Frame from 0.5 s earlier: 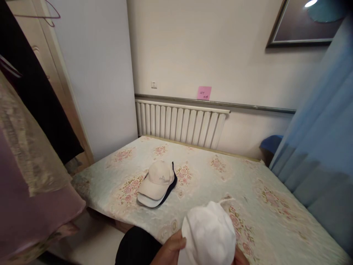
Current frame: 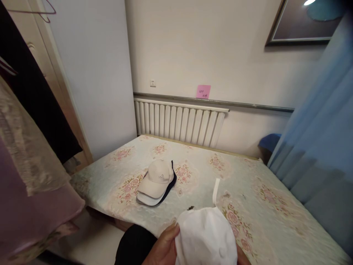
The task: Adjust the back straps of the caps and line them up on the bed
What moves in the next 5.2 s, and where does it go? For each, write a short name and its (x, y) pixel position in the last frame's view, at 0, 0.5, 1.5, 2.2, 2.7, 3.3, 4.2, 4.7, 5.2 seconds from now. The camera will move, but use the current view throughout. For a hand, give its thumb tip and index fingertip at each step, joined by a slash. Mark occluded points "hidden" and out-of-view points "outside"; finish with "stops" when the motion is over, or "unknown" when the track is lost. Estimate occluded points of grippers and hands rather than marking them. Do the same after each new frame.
white cap with black logo: (206, 239) (203, 253) outside outside outside outside outside outside outside
left hand: (180, 226)/(189, 216) (182, 229)/(188, 228) (188, 244)/(190, 239) (198, 247)/(197, 246) (203, 258)/(194, 243) (206, 261)/(202, 256) (186, 238)/(186, 235) (185, 237)/(184, 234) (185, 237)/(185, 232)

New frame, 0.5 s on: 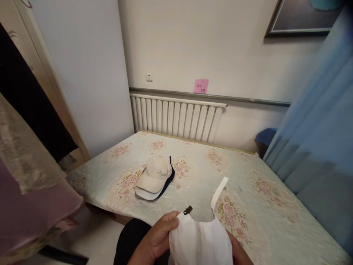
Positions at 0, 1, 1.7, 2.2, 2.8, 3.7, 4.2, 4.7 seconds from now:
white cap with black logo: (200, 243) outside outside outside outside outside outside outside
left hand: (180, 221)/(186, 220) (186, 235)/(188, 231) (195, 238)/(194, 237) (200, 248)/(191, 235) (203, 251)/(199, 246) (184, 230)/(183, 227) (182, 229)/(182, 226) (182, 229)/(182, 224)
right hand: (223, 249)/(213, 227) (219, 254)/(220, 251) (223, 253)/(221, 258) (213, 237)/(213, 241) (205, 236)/(204, 239) (206, 226)/(212, 244) stops

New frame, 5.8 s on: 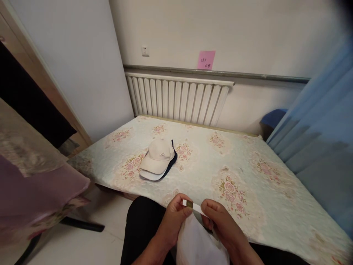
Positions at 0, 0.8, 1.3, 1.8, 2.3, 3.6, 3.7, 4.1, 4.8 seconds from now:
white cap with black logo: (201, 242) (202, 245) (202, 244) (206, 245) (208, 245) (210, 237) (212, 235) (210, 224) (214, 219)
left hand: (193, 210)/(189, 203) (195, 208)/(194, 209) (187, 213)/(188, 207) (190, 216)/(189, 208) (192, 216)/(192, 208) (196, 205)/(199, 199) (196, 206)/(199, 201) (200, 198)/(202, 193) (198, 192)/(200, 190)
right hand: (200, 205)/(206, 218) (201, 207)/(205, 219) (221, 211)/(218, 218) (225, 209)/(222, 215) (225, 212)/(223, 218) (230, 206)/(228, 210) (229, 202)/(228, 206) (229, 197)/(223, 197) (235, 195)/(231, 195)

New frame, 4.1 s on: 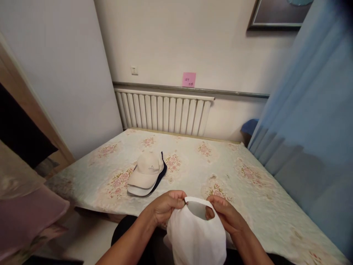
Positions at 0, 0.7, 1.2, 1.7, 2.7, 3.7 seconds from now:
white cap with black logo: (197, 234) (200, 229) (203, 233) (200, 231) (192, 201) (192, 201)
left hand: (185, 207)/(188, 203) (184, 202)/(186, 200) (177, 200)/(191, 213) (183, 212)/(187, 212) (173, 178)/(173, 179) (178, 210)/(175, 204)
right hand: (212, 204)/(208, 205) (218, 202)/(215, 202) (218, 203)/(217, 206) (216, 205)/(215, 208) (207, 186)/(208, 186) (214, 214)/(215, 212)

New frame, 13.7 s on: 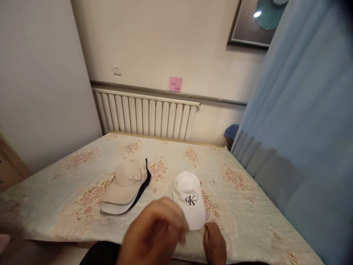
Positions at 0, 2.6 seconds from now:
left hand: (175, 224)/(179, 222) (145, 215)/(149, 215)

